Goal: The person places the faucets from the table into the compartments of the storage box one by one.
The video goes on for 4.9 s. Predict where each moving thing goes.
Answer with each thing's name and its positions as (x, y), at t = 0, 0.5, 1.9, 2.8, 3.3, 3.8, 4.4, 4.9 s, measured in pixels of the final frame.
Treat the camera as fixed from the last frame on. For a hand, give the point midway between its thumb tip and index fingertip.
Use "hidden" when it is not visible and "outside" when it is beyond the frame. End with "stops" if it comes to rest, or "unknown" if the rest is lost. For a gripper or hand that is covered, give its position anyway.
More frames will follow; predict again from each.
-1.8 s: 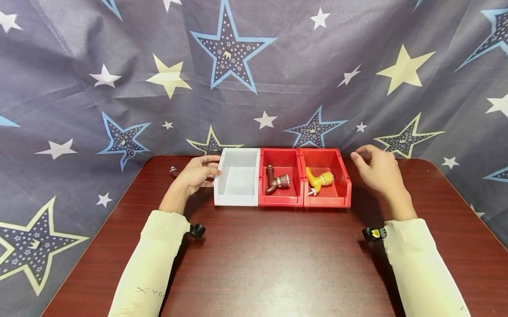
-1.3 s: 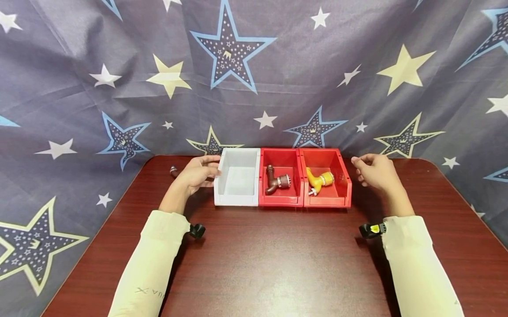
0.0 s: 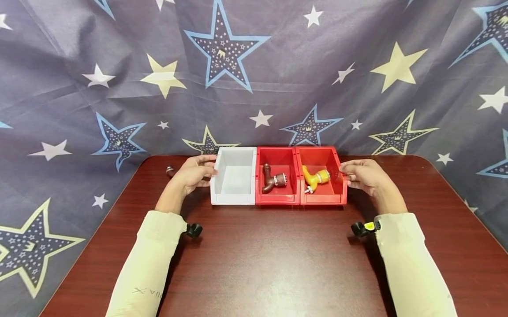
brown faucet with brass tip: (171, 172) (171, 172) (171, 172) (182, 174) stops
left hand: (212, 165) (212, 165) (182, 159) (182, 177) stops

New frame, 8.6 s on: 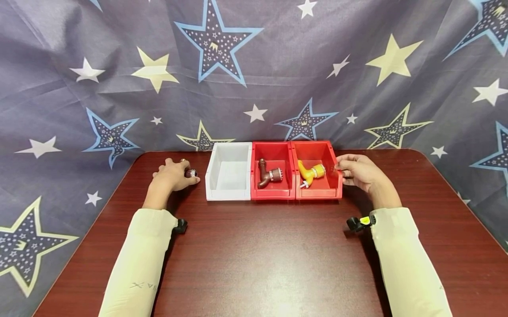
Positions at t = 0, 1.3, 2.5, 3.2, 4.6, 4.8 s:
brown faucet with brass tip: (187, 172) (185, 173) (197, 150) (219, 147) (233, 159) (232, 159)
left hand: (189, 174) (179, 176) (191, 154) (212, 152) (227, 162) (227, 162)

